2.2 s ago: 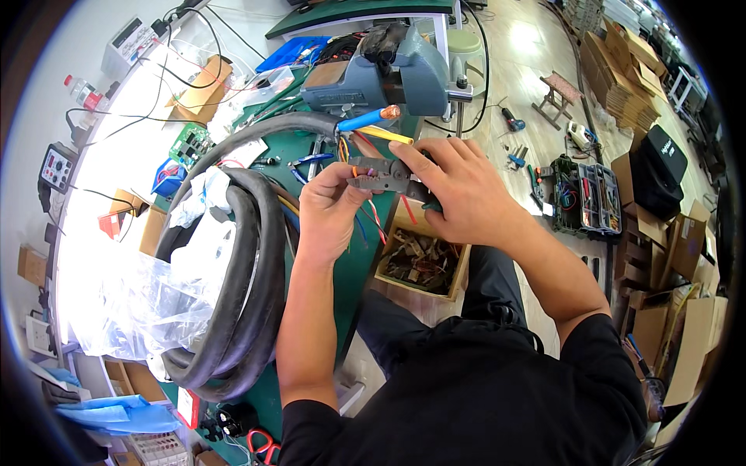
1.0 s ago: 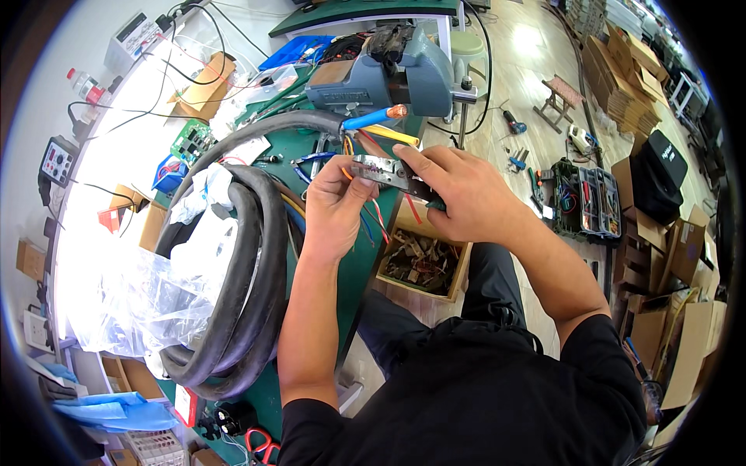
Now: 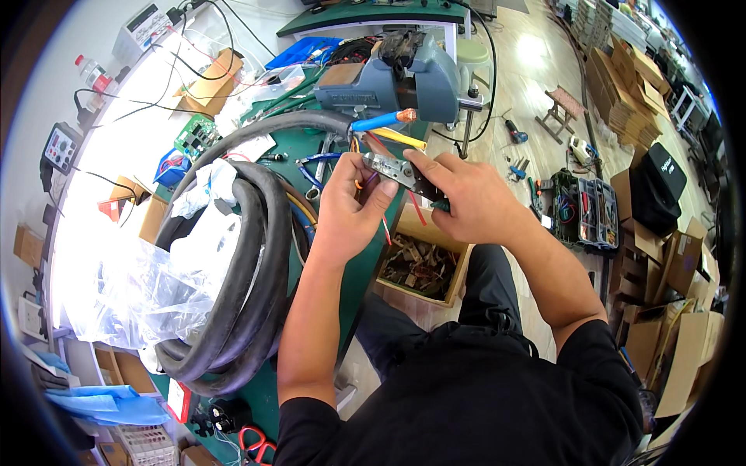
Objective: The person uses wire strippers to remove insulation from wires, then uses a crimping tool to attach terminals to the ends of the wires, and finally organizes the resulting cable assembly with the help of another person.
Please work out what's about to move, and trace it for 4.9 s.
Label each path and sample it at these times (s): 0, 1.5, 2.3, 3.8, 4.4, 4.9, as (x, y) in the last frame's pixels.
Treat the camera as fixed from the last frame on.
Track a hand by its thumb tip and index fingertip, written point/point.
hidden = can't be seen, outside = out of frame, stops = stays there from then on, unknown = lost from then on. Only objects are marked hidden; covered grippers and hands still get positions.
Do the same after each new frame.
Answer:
wire strippers with dark green handles: (409, 176) (526, 239) (497, 195) (406, 181) stops
left hand: (391, 181)/(378, 175) (366, 162)/(372, 162) (377, 167)/(381, 164) stops
right hand: (443, 210)/(412, 152) (522, 242)/(530, 221) (505, 229)/(497, 167) (437, 216)/(411, 154) (438, 210)/(410, 151) (437, 209)/(410, 150)

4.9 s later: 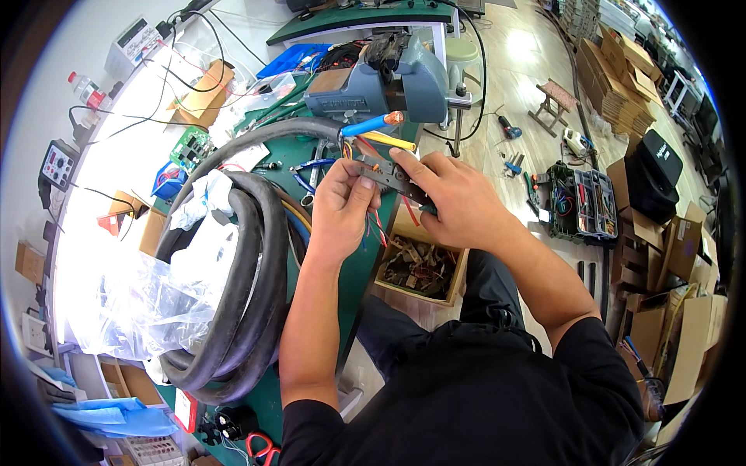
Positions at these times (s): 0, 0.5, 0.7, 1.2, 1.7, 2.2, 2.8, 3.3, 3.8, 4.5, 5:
wire strippers with dark green handles: (397, 179) (398, 179) (397, 179) (400, 186) (551, 116) (550, 349) (533, 309) (536, 321) (535, 236) (373, 141) (363, 139)
thick black cable with colored wire ends: (349, 156) (349, 157) (348, 157) (348, 158) (342, 167) (352, 174) (353, 175) (347, 168) (348, 165) stops
left hand: (370, 175)/(373, 175) (369, 173)/(374, 176) (369, 174)/(374, 176) (393, 191)/(376, 177) (366, 190)/(349, 175) (345, 180)/(356, 193) (370, 226)/(381, 213) (365, 223)/(374, 214) (339, 167)/(332, 162) (366, 179)/(362, 174) (368, 176)/(365, 173)
right hand: (429, 209)/(399, 152) (428, 209)/(399, 153) (428, 210)/(399, 155) (426, 218)/(398, 160) (537, 153)/(549, 97) (539, 340)/(541, 337) (525, 309)/(528, 299) (527, 319)/(530, 309) (528, 248)/(534, 221) (370, 180)/(376, 139) (372, 177)/(372, 133)

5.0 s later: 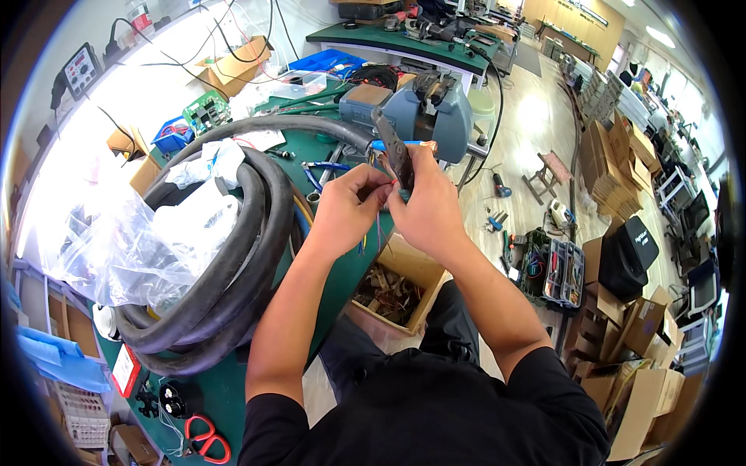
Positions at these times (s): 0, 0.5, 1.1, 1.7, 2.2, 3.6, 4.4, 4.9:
wire strippers with dark green handles: (396, 155) (396, 184) (416, 197) (418, 198) (416, 198) (546, 225) (491, 343) (487, 328)
left hand: (388, 189)/(386, 186) (377, 173)/(377, 170) (385, 195)/(387, 185) (392, 193)/(394, 189) (390, 190)/(392, 192) (377, 191)/(372, 155) (399, 235)/(405, 229) (368, 204)/(384, 196)
right hand: (393, 191)/(407, 152) (397, 214)/(400, 173) (432, 225)/(431, 175) (432, 226)/(432, 176) (429, 228)/(429, 176) (529, 234)/(547, 214) (480, 347)/(493, 335) (478, 336)/(493, 319)

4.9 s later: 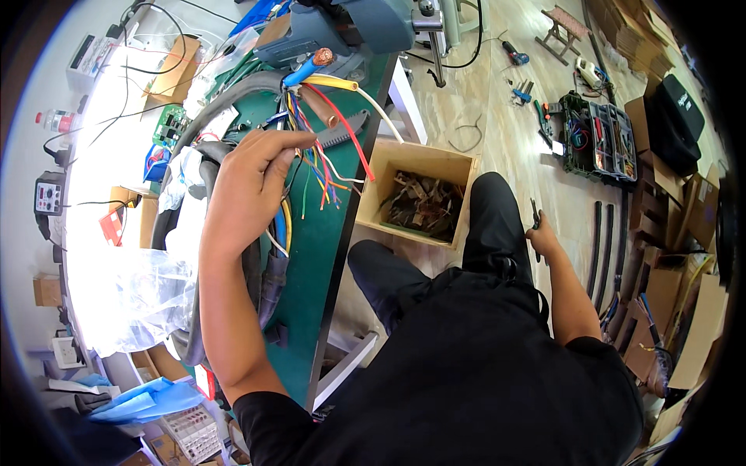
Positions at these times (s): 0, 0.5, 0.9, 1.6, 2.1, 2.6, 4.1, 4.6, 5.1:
wire strippers with dark green handles: (536, 224) (533, 213) (530, 201) (421, 127) (337, 143) (339, 143) (346, 134) (563, 104) (552, 300)
thick black cable with colored wire ends: (298, 122) (300, 124) (293, 124) (290, 119) (287, 120) (289, 121) (279, 124) (260, 140) (284, 118)
left hand: (290, 161)/(306, 141) (326, 186)/(339, 170) (293, 151)/(289, 143) (292, 140)/(287, 128) (293, 145)/(297, 135) (297, 148)/(301, 142) (327, 140)/(310, 143) (256, 192)/(309, 155) (332, 168)/(348, 141)
right hand: (528, 235)/(542, 211) (525, 224)/(538, 200) (522, 214)/(532, 188) (446, 170)/(416, 81) (379, 163)/(326, 101) (380, 164)/(327, 105) (380, 169)/(340, 111) (555, 138)/(566, 90) (536, 295)/(539, 297)

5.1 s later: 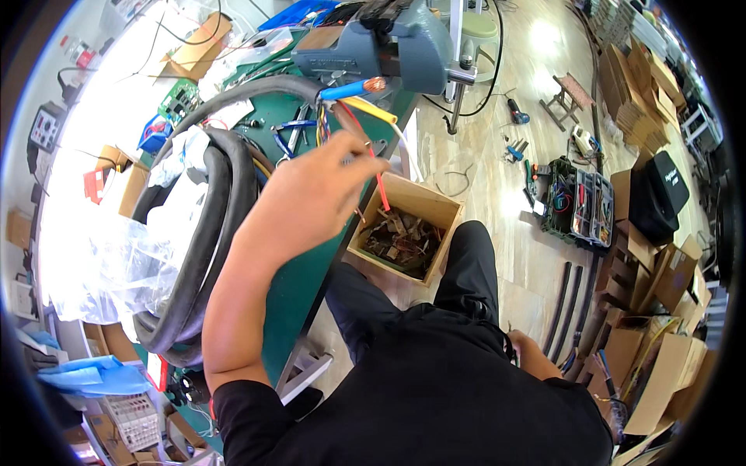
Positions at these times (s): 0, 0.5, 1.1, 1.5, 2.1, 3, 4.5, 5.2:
wire strippers with dark green handles: (513, 347) (512, 288) (498, 175) (380, 148) (385, 146) (384, 146) (388, 144) (390, 144)
thick black cable with colored wire ends: (323, 128) (338, 134) (341, 129) (337, 124) (335, 124) stops
left hand: (355, 188)/(376, 167) (359, 131)/(359, 121) (366, 145)/(363, 132) (354, 155)/(352, 138) (362, 154)/(362, 139) (365, 152)/(363, 140) stops
right hand: (498, 341)/(500, 344) (503, 294)/(511, 277) (499, 207)/(508, 147) (408, 178)/(384, 105) (415, 166)/(393, 103) (416, 178)/(388, 106) (420, 164)/(391, 103) (417, 173)/(395, 106)

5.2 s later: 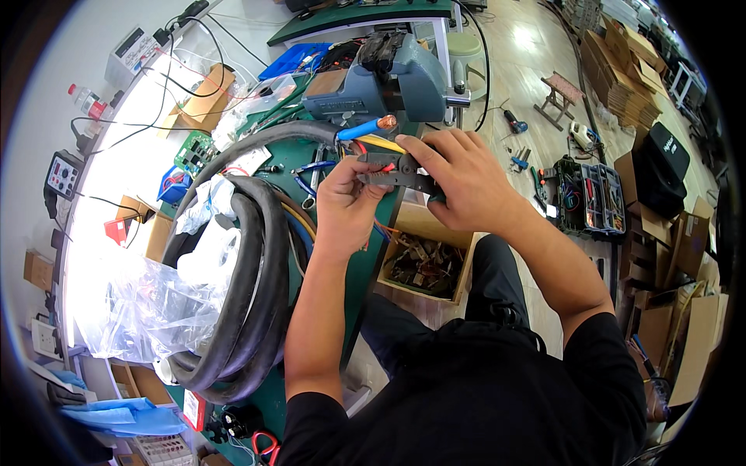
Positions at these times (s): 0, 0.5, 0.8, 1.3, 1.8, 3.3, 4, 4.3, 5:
left hand: (387, 179)/(383, 169) (382, 178)/(381, 169) (384, 175)/(381, 167) (384, 175)/(382, 168) (383, 181)/(386, 169) (384, 182)/(385, 166) (374, 184)/(386, 174) (383, 182)/(385, 180) (402, 183)/(392, 170)
right hand: (434, 195)/(407, 138) (433, 194)/(404, 138) (439, 194)/(404, 138) (438, 195)/(404, 139) (435, 177)/(396, 134) (438, 185)/(398, 140) (442, 175)/(388, 138) (444, 181)/(395, 144) (433, 203)/(404, 151)

